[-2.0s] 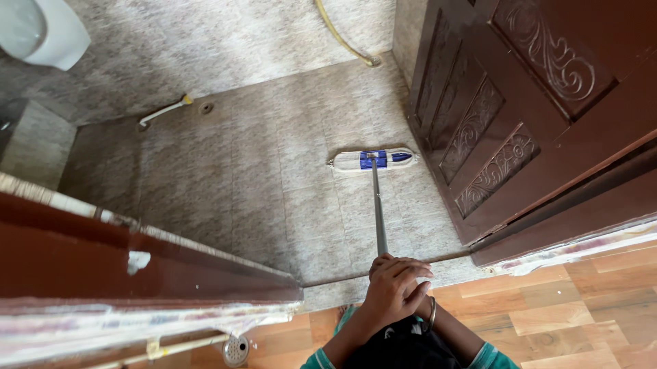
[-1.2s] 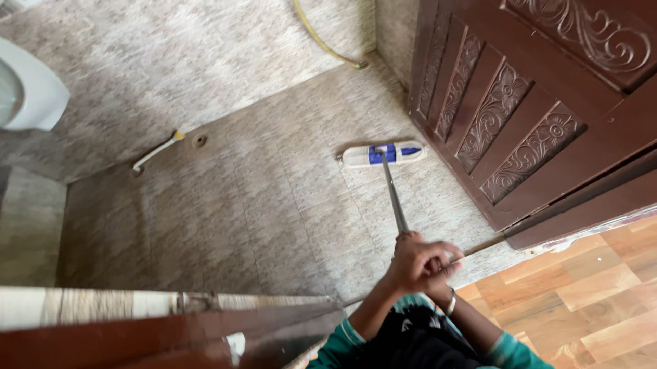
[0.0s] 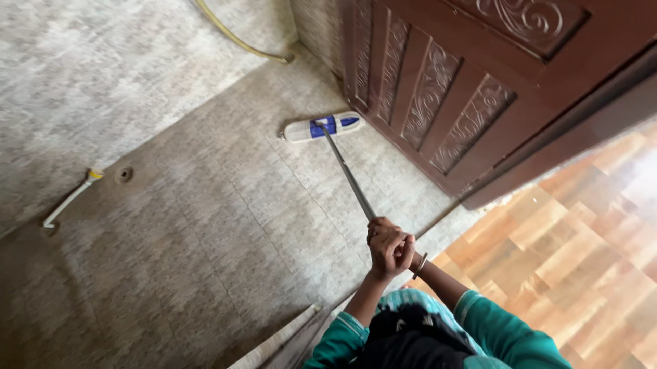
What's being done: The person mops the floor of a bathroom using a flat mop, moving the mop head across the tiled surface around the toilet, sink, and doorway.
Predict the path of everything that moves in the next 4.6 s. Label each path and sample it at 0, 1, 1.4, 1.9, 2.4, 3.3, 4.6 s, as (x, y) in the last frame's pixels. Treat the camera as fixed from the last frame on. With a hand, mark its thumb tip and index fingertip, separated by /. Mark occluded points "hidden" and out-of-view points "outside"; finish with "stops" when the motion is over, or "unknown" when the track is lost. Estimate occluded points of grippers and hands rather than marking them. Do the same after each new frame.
flat mop with blue and white head and metal handle: (343, 164) (345, 177) (354, 186) (348, 197) (344, 172) (343, 212) (312, 196)
left hand: (411, 237)/(409, 241) (448, 265)/(441, 264) (458, 287)/(448, 278) (458, 309)/(453, 298) (431, 249)/(428, 248) (452, 340)/(452, 325) (423, 272)/(419, 267)
right hand: (378, 248)/(374, 246) (383, 253)/(388, 254) (387, 261)/(393, 263) (375, 271)/(382, 276) (373, 242)/(378, 246) (376, 298)/(381, 299) (367, 268)/(370, 266)

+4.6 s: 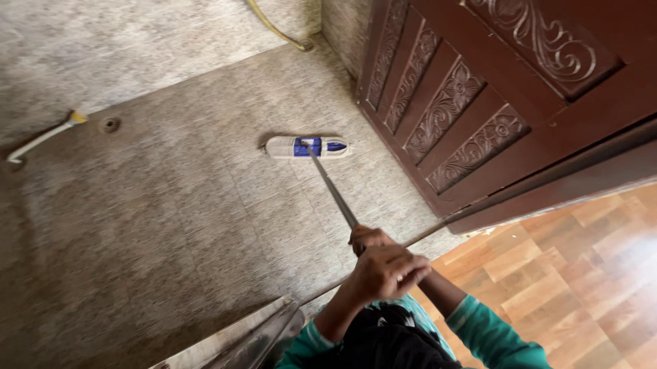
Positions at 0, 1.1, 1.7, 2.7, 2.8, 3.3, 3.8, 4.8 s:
flat mop with blue and white head and metal handle: (326, 178) (339, 201) (328, 168) (344, 179) (340, 176) (353, 198) (353, 198) (353, 193)
left hand: (427, 269)/(424, 263) (449, 313)/(452, 304) (397, 236)/(399, 232) (440, 263)/(434, 260) (432, 253)/(426, 251) (457, 297)/(444, 288) (458, 311)/(449, 302) (446, 301)/(447, 289)
right hand: (367, 258)/(369, 258) (373, 273)/(363, 268) (357, 231)/(354, 234) (382, 224)/(390, 235) (376, 218)/(385, 228) (388, 263)/(393, 272) (387, 272)/(395, 280) (374, 267)/(384, 273)

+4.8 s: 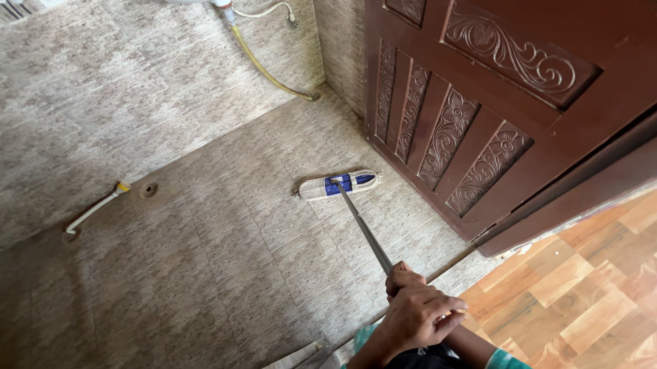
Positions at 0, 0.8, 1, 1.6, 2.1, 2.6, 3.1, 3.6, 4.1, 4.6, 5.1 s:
flat mop with blue and white head and metal handle: (358, 217) (361, 211) (365, 224) (362, 209) (360, 222) (356, 210) (356, 218) (362, 213) (360, 211) (359, 223) (353, 203)
left hand: (464, 318)/(463, 305) (458, 307)/(445, 290) (478, 343)/(465, 322) (463, 301)/(457, 290) (469, 335)/(461, 315) (446, 289)/(441, 287) (449, 299)/(444, 293) (455, 299)/(450, 298) (437, 286)/(433, 280) (437, 312)/(440, 319) (405, 264)/(410, 271)
right hand: (390, 291)/(402, 297) (388, 288)/(401, 290) (399, 311)/(412, 313) (394, 279)/(404, 283) (398, 302)/(406, 308) (379, 269)/(385, 275) (392, 280)/(395, 289) (387, 281)/(395, 285) (389, 280)/(393, 283) (408, 277)/(405, 279) (383, 258)/(382, 256)

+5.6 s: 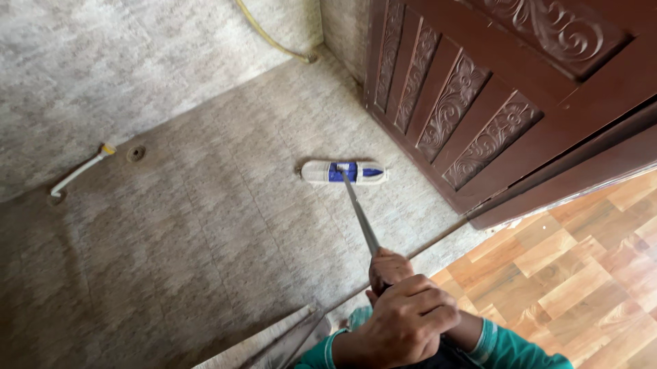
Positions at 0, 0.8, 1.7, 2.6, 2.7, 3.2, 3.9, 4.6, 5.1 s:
flat mop with blue and white head and metal handle: (356, 204) (359, 169) (360, 167) (357, 168) (358, 169) (368, 191) (365, 168) (366, 181) (364, 179)
left hand: (443, 319)/(452, 314) (449, 251)/(448, 251) (446, 244)/(437, 249) (439, 243)/(435, 242) (445, 248)/(440, 246) (472, 309)/(468, 296) (460, 266)/(449, 256) (462, 297)/(461, 282) (459, 283)/(453, 269)
right hand: (371, 276)/(371, 272) (373, 243)/(380, 236) (385, 235)/(396, 236) (380, 236)/(390, 237) (385, 239)/(395, 241) (390, 273)/(402, 274) (391, 244)/(401, 243) (383, 237)/(385, 245) (379, 236)/(380, 234)

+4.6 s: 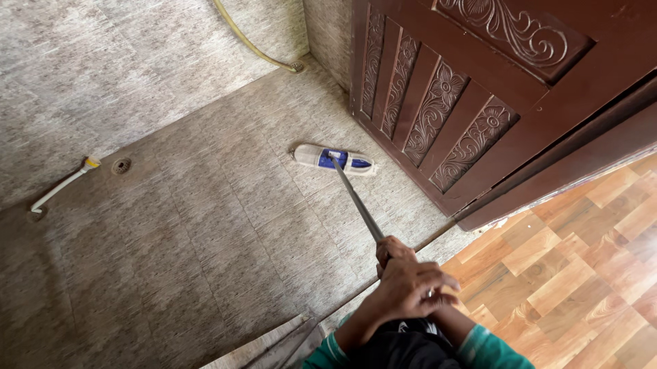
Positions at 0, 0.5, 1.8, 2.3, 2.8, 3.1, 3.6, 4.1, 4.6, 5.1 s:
left hand: (454, 304)/(451, 289) (451, 290)/(444, 276) (457, 333)/(457, 314) (446, 287)/(443, 279) (464, 327)/(455, 304) (463, 328)/(457, 310) (444, 270)/(437, 261) (454, 321)/(465, 308) (445, 277)/(449, 264) (471, 314)/(474, 301)
right hand: (373, 248)/(375, 256) (368, 247)/(370, 245) (379, 280)/(378, 274) (417, 249)/(424, 251) (382, 270)/(381, 266) (391, 269)/(393, 270) (388, 241)/(391, 245) (379, 268)/(390, 273) (380, 248)/(384, 252) (396, 270)/(411, 274)

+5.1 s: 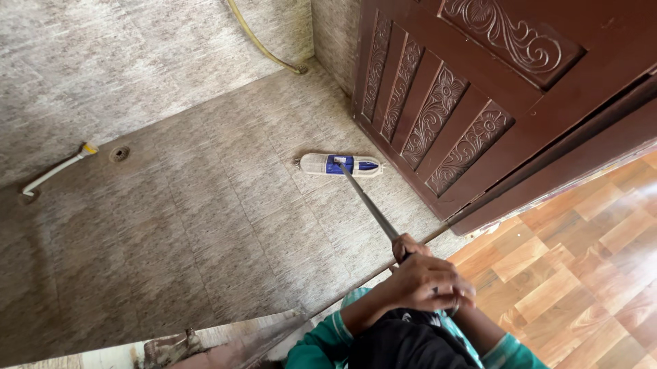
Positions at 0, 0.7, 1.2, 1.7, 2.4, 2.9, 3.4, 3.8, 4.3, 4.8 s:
flat mop with blue and white head and metal handle: (362, 195) (375, 175) (371, 180) (373, 175) (373, 193) (367, 179) (370, 194) (367, 187) (369, 180) (374, 193)
left hand: (467, 305)/(471, 292) (462, 272)/(463, 267) (439, 259)/(447, 270) (435, 244)/(441, 258) (456, 281)/(458, 284) (436, 259)/(440, 264) (444, 267)/(451, 275) (434, 258)/(438, 266) (426, 242)/(432, 238) (431, 289)/(434, 292)
right hand: (395, 262)/(409, 267) (459, 270)/(453, 270) (423, 231)/(430, 237) (435, 256)/(439, 253) (406, 270)/(401, 268) (439, 267)/(438, 268) (426, 265)/(414, 260) (435, 255)/(435, 261) (410, 243)/(410, 241) (378, 260)/(384, 257)

